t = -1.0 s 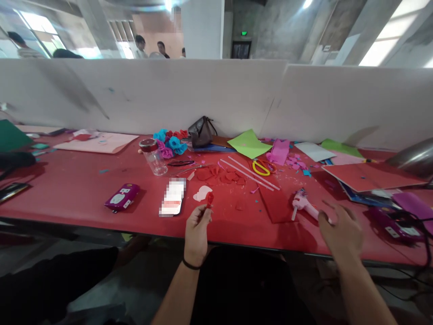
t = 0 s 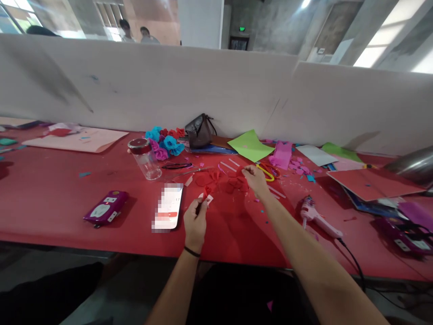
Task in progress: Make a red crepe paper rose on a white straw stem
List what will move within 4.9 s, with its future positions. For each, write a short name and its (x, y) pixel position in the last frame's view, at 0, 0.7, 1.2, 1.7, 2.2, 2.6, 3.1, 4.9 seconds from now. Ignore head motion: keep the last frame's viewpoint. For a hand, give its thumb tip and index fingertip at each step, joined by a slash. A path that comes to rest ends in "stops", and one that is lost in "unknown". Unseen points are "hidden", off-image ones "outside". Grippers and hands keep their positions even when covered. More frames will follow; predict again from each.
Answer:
red crepe paper rose on a stem: (207, 191) (227, 199) (225, 206) (240, 204) (244, 206) (244, 206) (244, 205) (235, 205)
pink hot glue gun: (318, 218) (318, 218) (318, 218) (317, 216) (298, 236) (291, 241) (291, 241) (320, 213)
red crepe paper petal: (240, 174) (242, 205) (235, 218) (251, 220) (253, 216) (251, 221) (251, 221) (244, 220)
left hand: (206, 201)/(209, 203) (239, 211)/(234, 211) (235, 219)/(230, 220) (248, 222)/(249, 221) (248, 222)/(247, 220) (247, 224)/(247, 220) (247, 225)/(247, 221) (243, 224)/(239, 218)
right hand: (241, 171)/(239, 173) (249, 207)/(244, 203) (271, 198)/(265, 189) (315, 220)/(312, 218) (289, 243)/(287, 254) (282, 245)/(276, 247) (280, 245)/(279, 249) (314, 210)/(310, 205)

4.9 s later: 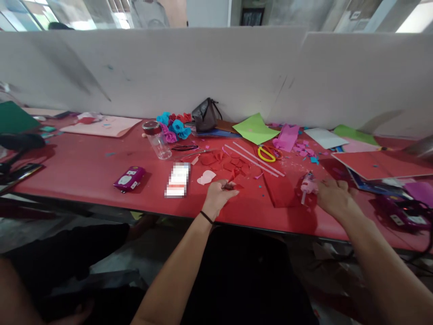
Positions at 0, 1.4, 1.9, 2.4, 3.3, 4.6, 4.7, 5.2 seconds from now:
red crepe paper petal: (239, 189) (236, 186) (232, 183) (231, 184) hidden hidden hidden hidden
left hand: (238, 192)/(235, 187) (223, 189)/(227, 192) (225, 190)/(225, 199) (224, 191)/(226, 192) (226, 194)/(228, 188) (233, 193)/(230, 189) (234, 190)/(231, 187) (240, 189)/(237, 184)
right hand: (309, 185)/(306, 182) (241, 179)/(239, 181) (236, 180)/(233, 181) (234, 181)/(231, 181) (237, 190)/(238, 184) (239, 200)/(236, 188) (237, 198)/(236, 188) (239, 193)/(235, 192)

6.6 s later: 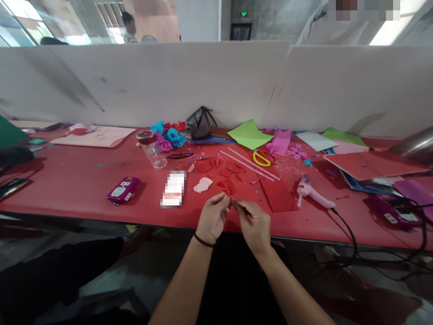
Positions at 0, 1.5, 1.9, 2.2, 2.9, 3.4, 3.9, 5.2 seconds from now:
red crepe paper rose on a stem: (229, 190) (229, 175) (229, 164) (234, 158) (234, 158) (234, 159) (237, 162) (238, 163)
left hand: (230, 196)/(226, 198) (230, 180)/(225, 184) (231, 170)/(227, 173) (234, 164)/(231, 166) (234, 165)/(232, 164) (232, 165)/(230, 165) (234, 166)/(233, 168) (234, 166)/(233, 168)
right hand: (238, 206)/(232, 204) (231, 182)/(231, 180) (232, 170)/(232, 169) (234, 166)/(236, 165) (233, 164)/(236, 164) (233, 166)/(236, 160) (244, 159)/(242, 161) (242, 161)/(242, 166)

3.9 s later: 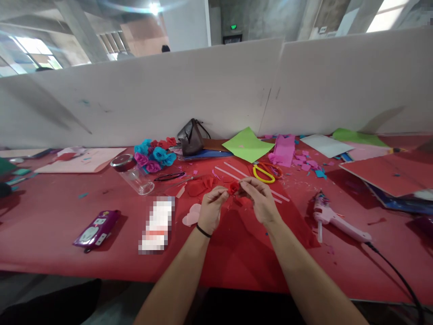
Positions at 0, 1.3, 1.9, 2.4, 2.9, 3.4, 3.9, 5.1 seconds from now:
right hand: (241, 185)/(239, 187) (240, 186)/(240, 192) (240, 190)/(241, 193) (235, 192)/(235, 187) (228, 194)/(228, 188) (228, 194)/(229, 188) (230, 191)/(233, 191) (232, 190)/(232, 192)

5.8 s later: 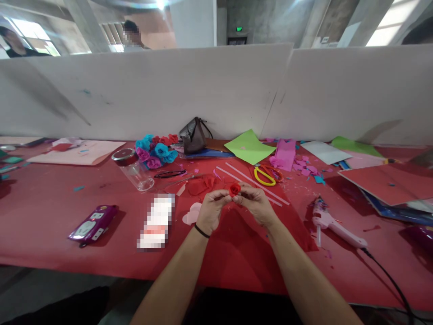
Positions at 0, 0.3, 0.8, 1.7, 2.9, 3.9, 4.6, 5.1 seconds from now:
red crepe paper rose on a stem: (235, 190) (237, 193) (237, 188) (233, 190) (228, 189) (208, 175) (203, 175) (209, 178)
left hand: (235, 199)/(230, 198) (235, 202)/(230, 199) (235, 199)/(232, 190) (235, 200)/(236, 201) (230, 195)/(230, 196) (215, 183)/(213, 188) (208, 181)/(206, 186) (226, 192)/(220, 188)
right hand: (233, 200)/(232, 196) (232, 202)/(234, 202) (234, 195)/(233, 198) (233, 200)/(234, 200) (228, 202)/(230, 197) (253, 183)/(254, 182) (229, 192)/(227, 195) (227, 191)/(228, 192)

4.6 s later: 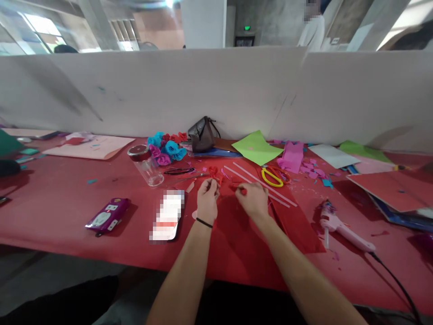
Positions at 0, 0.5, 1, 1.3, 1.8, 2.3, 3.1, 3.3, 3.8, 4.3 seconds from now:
left hand: (219, 178)/(216, 183) (236, 189)/(229, 186) (234, 189)/(231, 183) (233, 187)/(227, 188) (230, 187)/(225, 188) (228, 186)/(221, 188) (233, 188)/(226, 186) (232, 188)/(225, 184) (234, 190)/(227, 182) (231, 187)/(225, 181)
right hand: (238, 190)/(236, 193) (237, 189)/(237, 189) (237, 190)/(238, 191) (238, 187)/(242, 191) (241, 186)/(236, 189) (238, 188)/(236, 187) (241, 184)/(240, 185) (241, 186)/(239, 186) (235, 185)/(237, 191) (237, 191)/(236, 192)

